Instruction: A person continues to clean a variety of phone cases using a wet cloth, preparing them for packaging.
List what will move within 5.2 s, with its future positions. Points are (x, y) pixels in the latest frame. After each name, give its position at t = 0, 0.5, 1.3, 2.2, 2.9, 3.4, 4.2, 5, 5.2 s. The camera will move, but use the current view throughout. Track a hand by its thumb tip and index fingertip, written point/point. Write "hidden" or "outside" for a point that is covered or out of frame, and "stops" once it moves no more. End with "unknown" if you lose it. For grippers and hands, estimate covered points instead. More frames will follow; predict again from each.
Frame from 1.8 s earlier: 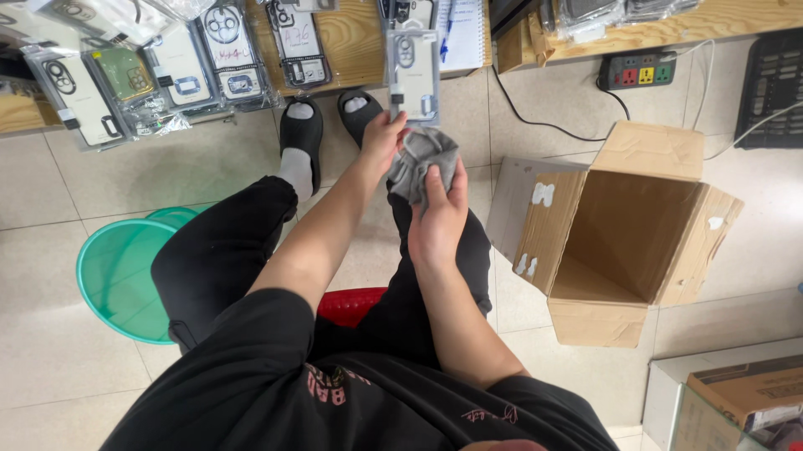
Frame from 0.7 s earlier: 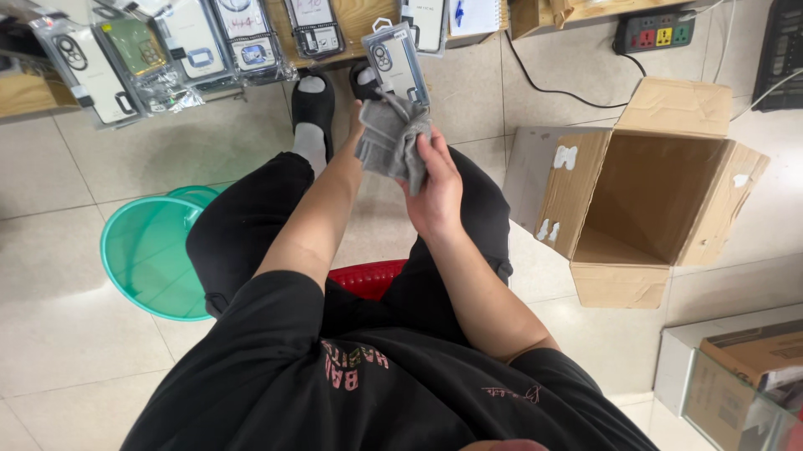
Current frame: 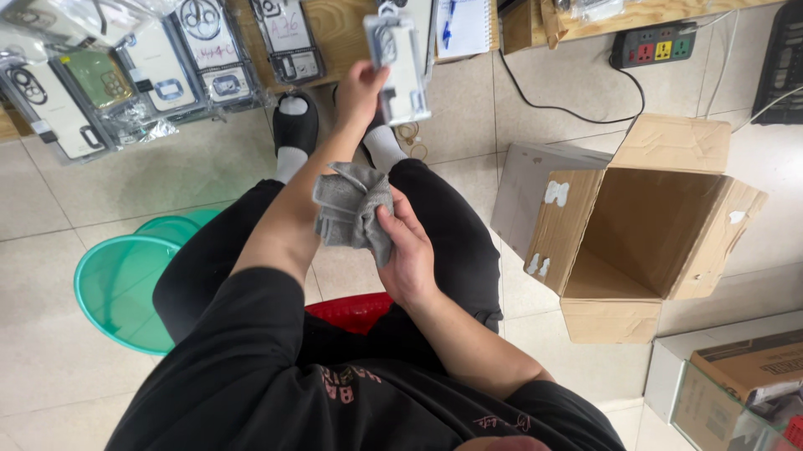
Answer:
grey cleaning cloth: (355, 209) (389, 185) (341, 188) (336, 143) (351, 150) (347, 157) (326, 258) (248, 190) (260, 193)
packaged blue-trimmed phone case: (397, 69) (413, 64) stops
left hand: (395, 70)/(388, 72) (375, 107)/(401, 120) (337, 198)/(309, 138) (292, 160)/(304, 145) (304, 164)/(318, 147) (318, 179)/(299, 126) (318, 210)/(340, 214) (122, 184)/(113, 187) (108, 198)/(107, 200)
right hand: (387, 217)/(378, 192) (423, 195)/(414, 170) (347, 197)/(354, 143) (382, 147)/(385, 135) (398, 143)/(388, 131) (374, 208)/(359, 135) (363, 270)/(329, 198) (355, 188)/(354, 182) (366, 174)/(376, 173)

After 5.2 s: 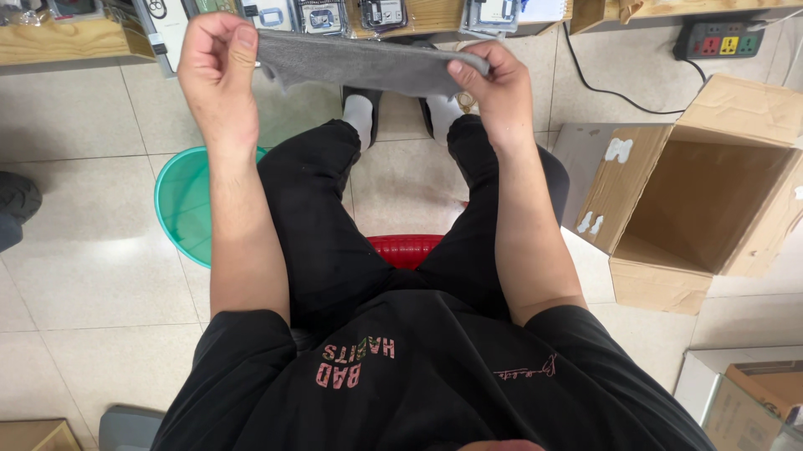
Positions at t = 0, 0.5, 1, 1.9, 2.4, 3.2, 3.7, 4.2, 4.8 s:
grey cleaning cloth: (364, 65) (476, 243) (483, 268) (488, 259) (491, 262) (485, 258) (493, 257) (518, 259) (449, 187)
left hand: (251, 32)/(248, 37) (385, 288)/(384, 292) (435, 255)/(431, 236) (447, 235)/(446, 232) (439, 247)/(435, 243) (420, 227)/(419, 221) (421, 227)/(419, 215) (410, 252)/(400, 249) (354, 170)/(343, 173)
right hand: (451, 72)/(461, 72) (560, 274)/(562, 267) (574, 257)/(571, 244) (564, 232)/(563, 233) (563, 233)/(564, 232) (567, 245)/(577, 241) (589, 248)/(602, 240) (651, 259)/(669, 262) (563, 163)/(578, 155)

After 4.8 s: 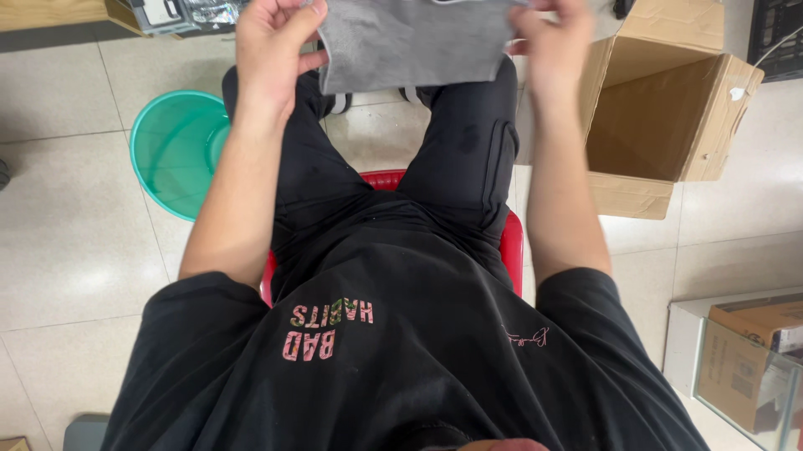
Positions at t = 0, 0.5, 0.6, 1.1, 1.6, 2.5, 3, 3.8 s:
grey cleaning cloth: (414, 43) (367, 87) (372, 84) (369, 75) (371, 77) (370, 65) (363, 66) (514, 39)
left hand: (325, 15)/(314, 18) (363, 65)/(364, 65) (368, 69)/(370, 67) (368, 62)/(369, 56) (363, 61)/(365, 56) (358, 63)/(363, 55) (346, 56)/(354, 50) (455, 54)/(467, 53)
right hand: (514, 18)/(526, 7) (372, 67)/(368, 49) (371, 70)/(367, 50) (369, 69)/(370, 43) (373, 62)/(378, 43) (398, 70)/(385, 45) (373, 93)/(374, 63) (552, 65)/(578, 47)

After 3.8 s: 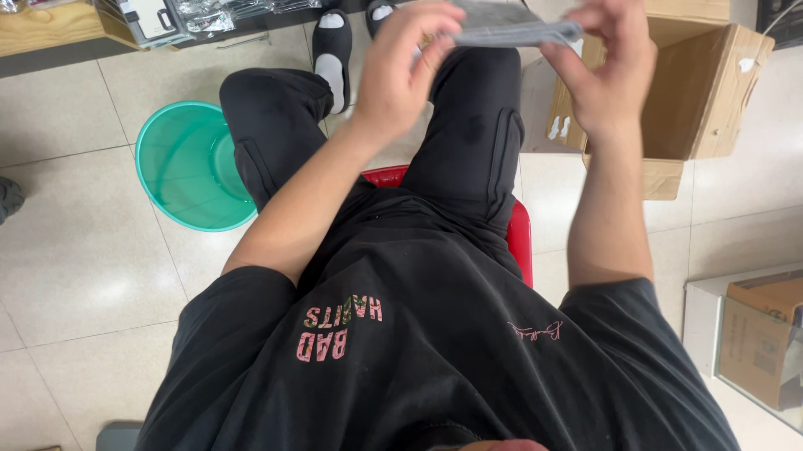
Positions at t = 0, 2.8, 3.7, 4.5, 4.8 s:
grey cleaning cloth: (504, 25) (477, 140) (476, 152) (465, 147) (463, 152)
left hand: (444, 46)/(456, 44) (435, 108)/(433, 109) (437, 162)/(443, 155) (489, 168)/(484, 110) (461, 189)/(447, 124)

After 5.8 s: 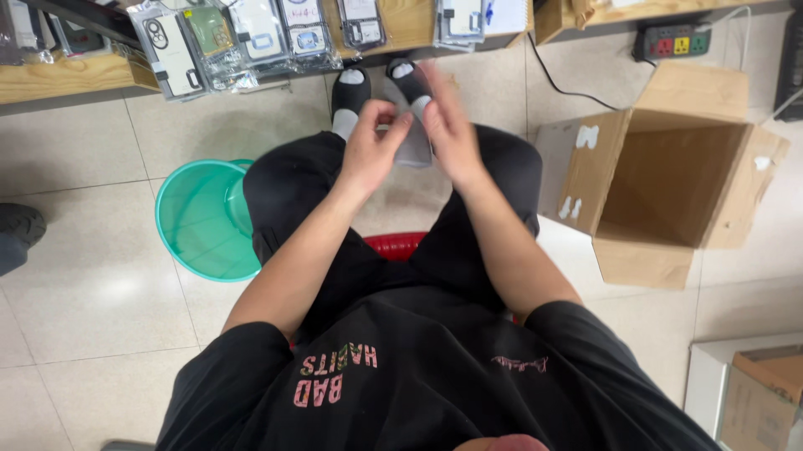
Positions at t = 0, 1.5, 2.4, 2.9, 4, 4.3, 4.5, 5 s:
grey cleaning cloth: (409, 125) (409, 115) (368, 176) (346, 267) (322, 347) (315, 358) (334, 339) (317, 351)
packaged black-trimmed phone cases: (360, 20) (350, 11) (374, 238) (368, 280) (333, 325) (338, 316) (369, 356) (315, 348)
left hand: (411, 125)/(404, 129) (368, 27)/(354, 31) (312, 211)/(382, 185) (284, 277)/(365, 264) (274, 329)/(339, 287) (261, 319)/(336, 282) (307, 355)/(371, 274) (239, 346)/(304, 314)
right hand: (436, 107)/(435, 74) (476, 85)/(414, 73) (364, 271)/(349, 177) (340, 353)/(328, 271) (329, 426)/(317, 324) (313, 430)/(289, 360) (331, 415)/(314, 293) (317, 420)/(308, 349)

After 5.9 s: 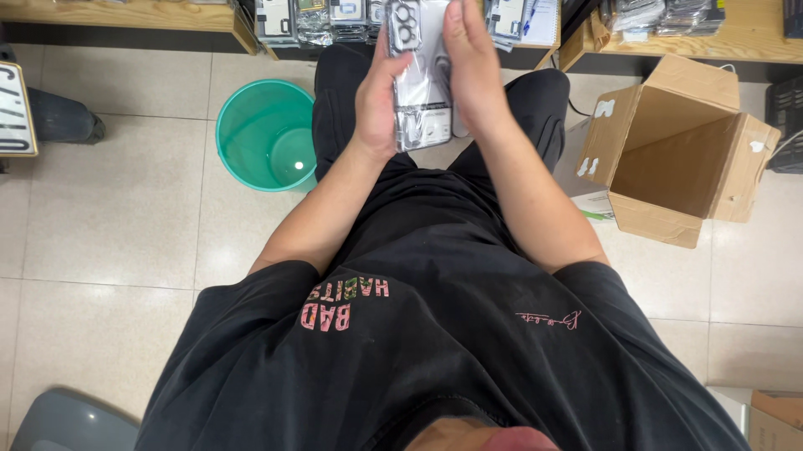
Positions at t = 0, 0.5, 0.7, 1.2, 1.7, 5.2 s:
grey cleaning cloth: (455, 75) (473, 49) (413, 88) (487, 88) (461, 85) (406, 74)
packaged black-trimmed phone cases: (420, 73) (416, 91) (428, 134) (426, 126) (430, 116) (392, 70)
left hand: (406, 65)/(403, 22) (409, 50)/(418, 38) (438, 98)/(446, 90) (443, 104)/(442, 115) (449, 88)/(451, 90) (356, 22)/(351, 18)
right hand: (451, 16)/outside (497, 33)/outside (416, 93)/(392, 60) (514, 51)/(471, 69) (457, 82)/(467, 88) (395, 69)/(415, 30)

